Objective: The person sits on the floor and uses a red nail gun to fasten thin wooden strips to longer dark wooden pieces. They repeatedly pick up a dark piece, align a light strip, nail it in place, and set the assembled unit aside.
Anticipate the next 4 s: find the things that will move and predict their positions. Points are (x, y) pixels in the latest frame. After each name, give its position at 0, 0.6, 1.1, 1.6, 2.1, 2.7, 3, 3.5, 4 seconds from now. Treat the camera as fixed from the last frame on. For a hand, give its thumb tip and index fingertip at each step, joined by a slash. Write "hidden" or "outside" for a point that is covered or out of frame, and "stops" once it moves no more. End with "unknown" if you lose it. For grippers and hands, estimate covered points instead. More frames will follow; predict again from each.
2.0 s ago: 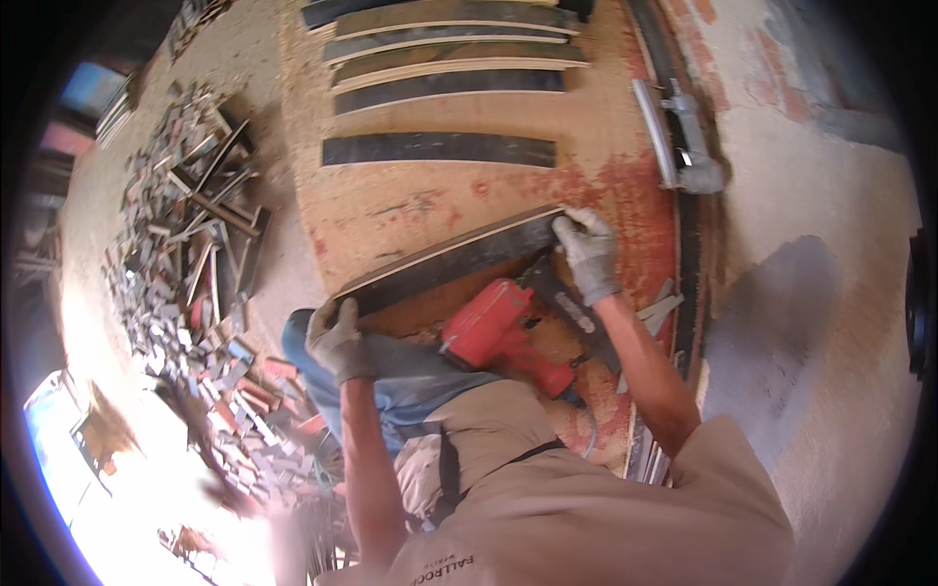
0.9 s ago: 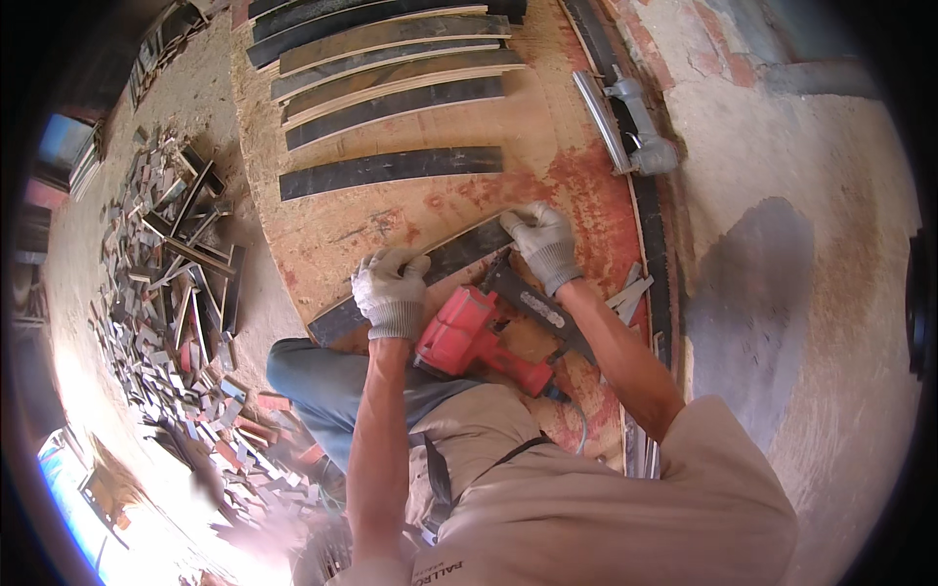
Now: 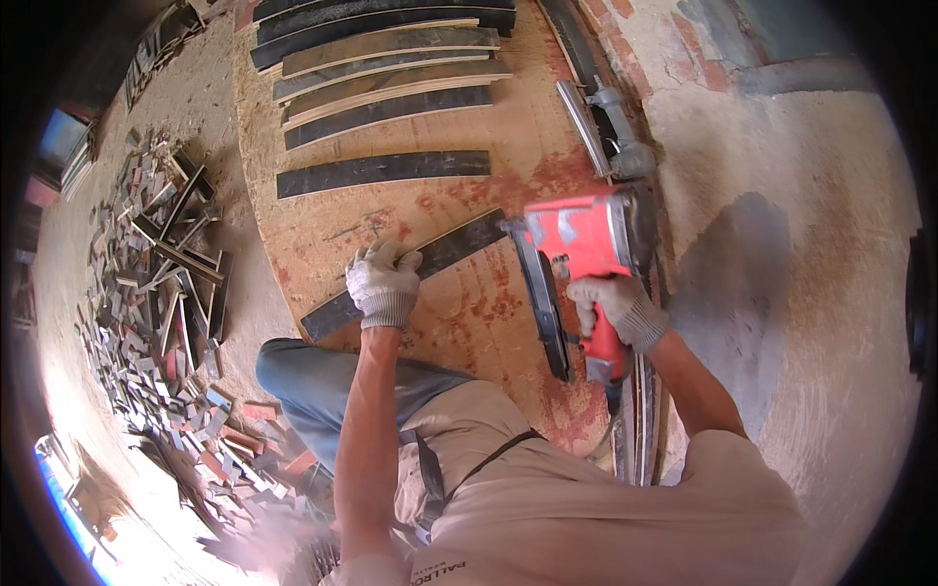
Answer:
red nail gun: (586, 261) (579, 243) (555, 250) (554, 258) (554, 296) (537, 303) (507, 316) (496, 323) (503, 332)
joined pair of dark wooden strips: (413, 265) (410, 268) (400, 273) (403, 268) (468, 256) (465, 255) (463, 254) (463, 251) (345, 268)
left hand: (414, 255)/(408, 255) (413, 255)/(407, 256) (416, 254)/(409, 254) (307, 297)/(308, 326) (390, 299)/(389, 297) (422, 322)/(394, 299) (421, 319)/(392, 297) (418, 319)/(396, 296) (296, 344)/(263, 327)
right hand: (573, 293)/(574, 301) (567, 275)/(569, 284) (541, 286)/(551, 300) (544, 285)/(547, 300) (541, 335)/(540, 347) (523, 337)/(525, 346) (494, 351)/(502, 353) (489, 355)/(492, 355) (505, 350)/(523, 308)

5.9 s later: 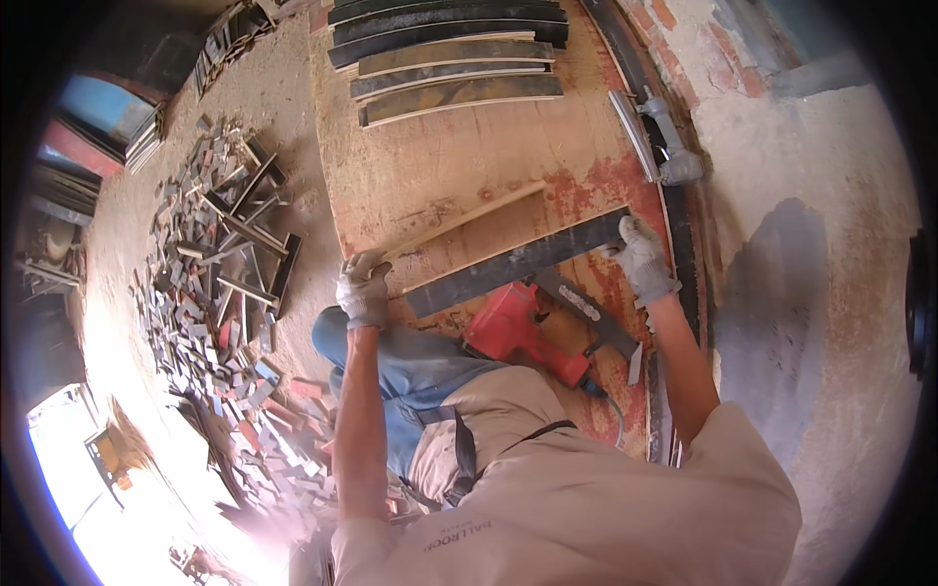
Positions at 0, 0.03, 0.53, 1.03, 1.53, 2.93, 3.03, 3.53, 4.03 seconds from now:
black plywood strip: (516, 262) (509, 263) (464, 239) (456, 240) (460, 267) (461, 274) (461, 275) (460, 271) (463, 264)
black and brown plywood strip: (454, 223) (455, 228) (460, 228) (452, 230) (456, 254) (454, 259) (455, 260) (457, 256) (461, 253)
left hand: (386, 268)/(380, 252) (385, 269)/(377, 254) (358, 268)/(351, 267) (364, 275)/(357, 274) (366, 300)/(357, 295) (368, 304)/(360, 302) (368, 303)/(360, 301) (383, 289)/(368, 281) (448, 258)/(443, 257)
right hand: (627, 218)/(614, 216) (620, 217)/(607, 216) (560, 192)/(556, 181) (542, 197)/(541, 191) (548, 224)/(551, 216) (549, 225)/(553, 224) (549, 224)/(554, 223) (543, 224)/(550, 223) (552, 228)/(560, 221)

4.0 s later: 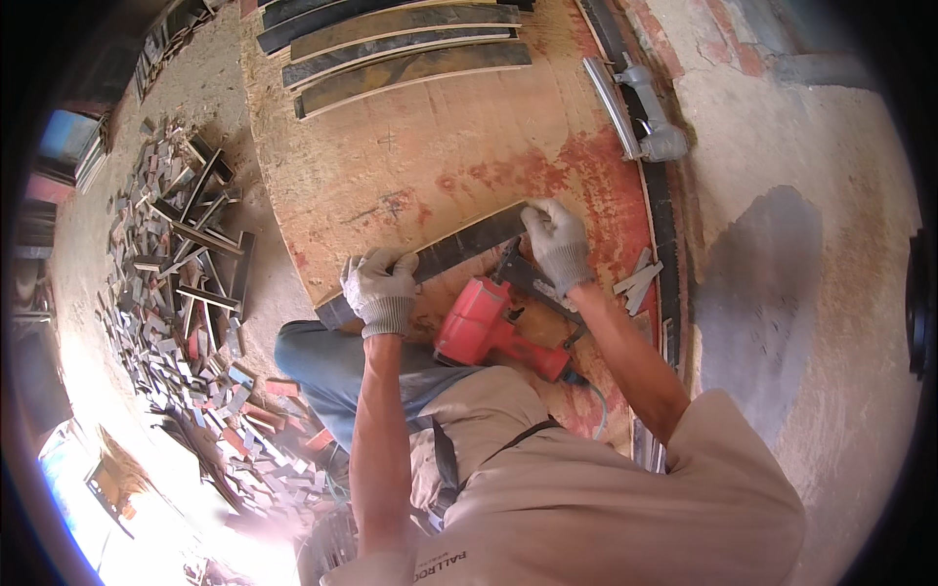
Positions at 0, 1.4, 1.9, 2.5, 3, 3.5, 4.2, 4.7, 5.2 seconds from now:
red nail gun: (491, 327) (600, 240) (590, 233) (597, 247) (573, 257) (538, 270) (548, 282) (590, 312) (570, 318)
black plywood strip: (428, 262) (405, 281) (399, 301) (413, 294) (384, 304) (374, 311) (382, 329) (499, 288) (492, 299)
black and brown plywood strip: (425, 251) (401, 268) (391, 288) (409, 282) (380, 293) (369, 300) (372, 316) (495, 267) (486, 280)
left hand: (411, 259)/(405, 257) (411, 255)/(408, 260) (418, 251)/(411, 254) (407, 253)/(401, 260) (406, 255)/(403, 261) (410, 253)/(406, 257) (338, 284)/(339, 306) (429, 277)/(432, 279) (428, 285)/(434, 282)
right hand: (526, 218)/(534, 208) (588, 269)/(589, 285) (578, 262)/(578, 259) (583, 267)/(589, 292) (561, 283)/(565, 299) (533, 300)/(539, 320) (537, 302)/(538, 318) (579, 328)/(579, 342) (556, 342)/(561, 344)

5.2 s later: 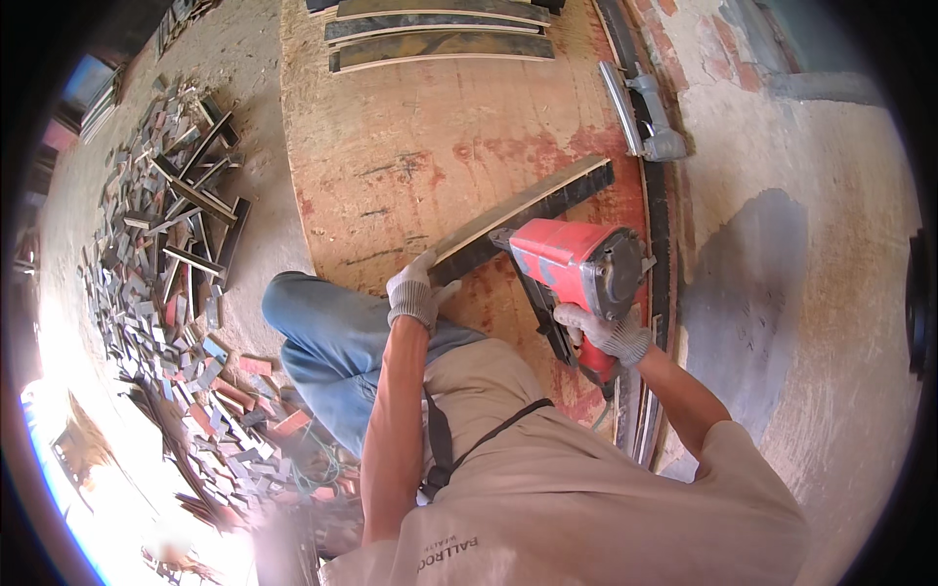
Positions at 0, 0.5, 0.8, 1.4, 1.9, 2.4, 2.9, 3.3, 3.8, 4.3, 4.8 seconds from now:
red nail gun: (576, 278) (569, 284) (538, 290) (604, 258) (603, 255) (571, 267) (513, 270) stops
black plywood strip: (516, 229) (514, 224) (513, 217) (513, 222) (514, 224) (439, 211) (206, 239) stops
black and brown plywood strip: (513, 208) (511, 205) (507, 200) (509, 206) (509, 207) (431, 192) (207, 234) stops
mottled dark plywood strip: (441, 45) (441, 45) (441, 45) (441, 45) (441, 45) (441, 45) (441, 45) (409, 63) (442, 175) (445, 185) (443, 187)
black plywood strip: hidden hidden hidden hidden hidden hidden hidden (402, 81) (435, 188) (457, 204) (459, 211)
left hand: (430, 252)/(434, 252) (450, 277)/(437, 254) (438, 256)/(436, 248) (427, 248)/(431, 254) (429, 255)/(428, 253) (334, 262)/(333, 262) (349, 262)/(342, 254) (360, 256)/(355, 247) (328, 236)/(306, 236) (340, 225)/(322, 232) (329, 227)/(327, 229)
right hand: (556, 312)/(560, 315) (548, 321)/(552, 312) (532, 332)/(530, 313) (582, 280)/(588, 299) (584, 278)/(587, 290) (556, 295)/(577, 268) (533, 140)/(551, 130) (484, 81)/(507, 60) (516, 169)/(520, 145) (543, 190)/(550, 177) (564, 172)/(560, 160)

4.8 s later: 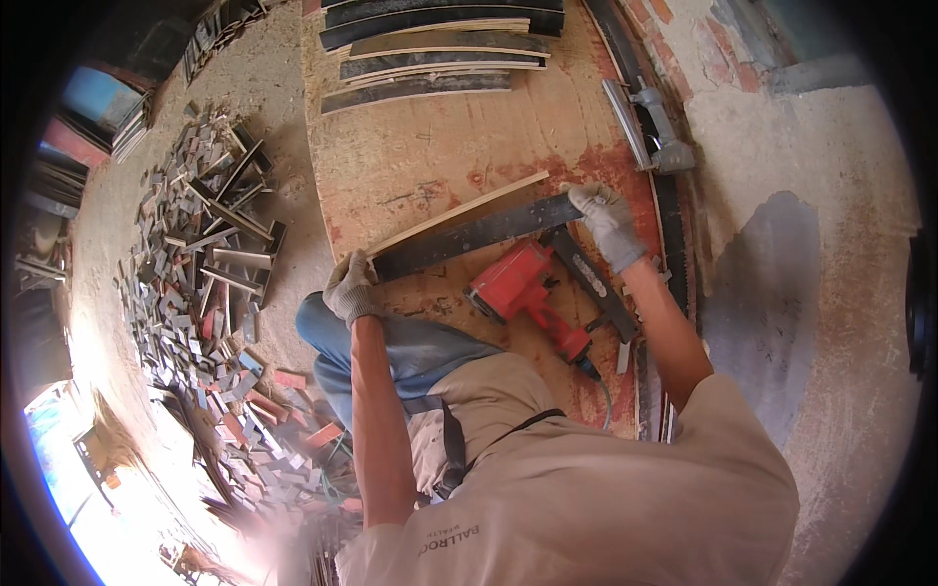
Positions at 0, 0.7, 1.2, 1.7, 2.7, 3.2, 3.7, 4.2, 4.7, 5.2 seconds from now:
red nail gun: (528, 287) (528, 287) (528, 287) (528, 287) (528, 287) (528, 287) (528, 287) (528, 287) (522, 292) (622, 230)
mottled dark plywood strip: (459, 212) (461, 213) (473, 229) (473, 228) (455, 227) stops
left hand: (356, 251)/(355, 253) (350, 256)/(351, 255) (368, 267)/(365, 250) (367, 267)/(361, 258) (363, 277)/(350, 278) (370, 277)/(350, 274) (477, 254)/(459, 223) (478, 227)/(469, 223) stops
right hand: (571, 193)/(567, 181) (559, 176)/(555, 169) (583, 203)/(579, 205) (575, 201)/(573, 198) (549, 197)/(549, 193) (549, 198)/(550, 198) (546, 198)/(549, 197) (550, 199)/(553, 196) (525, 324)/(555, 277) (608, 261)/(613, 274)

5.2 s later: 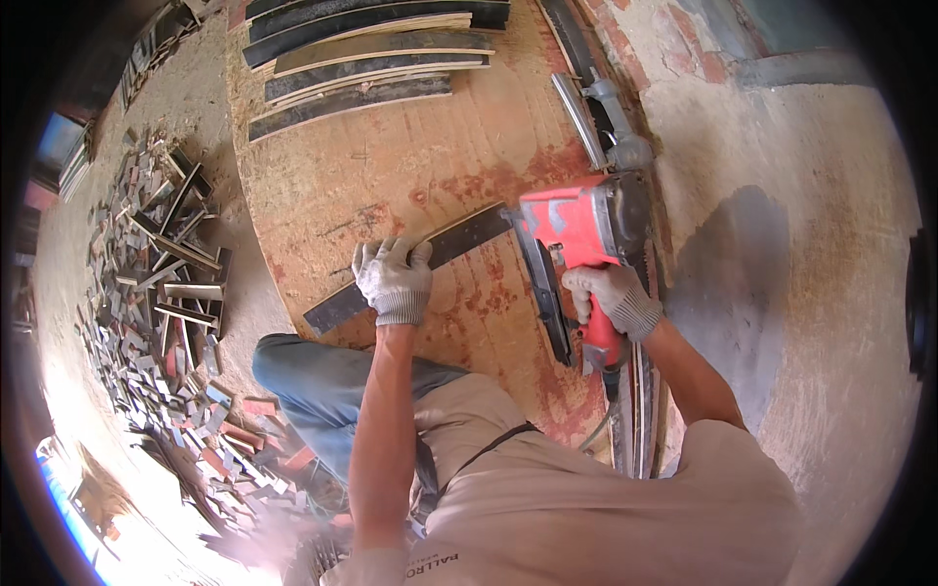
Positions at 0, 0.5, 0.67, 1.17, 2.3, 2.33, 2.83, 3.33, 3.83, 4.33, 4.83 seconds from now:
red nail gun: (583, 246) (581, 237) (581, 238) (557, 247) (548, 290) (550, 292) (543, 302) (535, 297) (533, 298) (534, 295) (506, 312)
mottled dark plywood strip: (406, 251) (405, 249) (403, 249) (397, 252) (460, 234) (463, 235) (473, 238) (467, 238) (466, 233) stops
black plywood strip: (410, 264) (410, 262) (408, 262) (403, 265) (466, 257) (469, 258) (479, 257) (475, 253) (473, 247) (472, 242) (475, 239)
left hand: (425, 243)/(417, 241) (426, 243)/(420, 240) (423, 243)/(418, 241) (422, 243)/(416, 243) (374, 284)/(378, 290) (378, 286)/(384, 291) (394, 292)/(400, 292) (384, 290)/(396, 291) stops
right hand: (569, 277)/(574, 290) (570, 266)/(577, 278) (569, 270)/(576, 282) (545, 280)/(548, 295) (538, 322)/(542, 336) (537, 326)/(540, 339) (530, 337)/(536, 352) (523, 328)/(535, 345) (522, 328)/(532, 346) (523, 329)/(525, 337) (499, 346)/(507, 347)

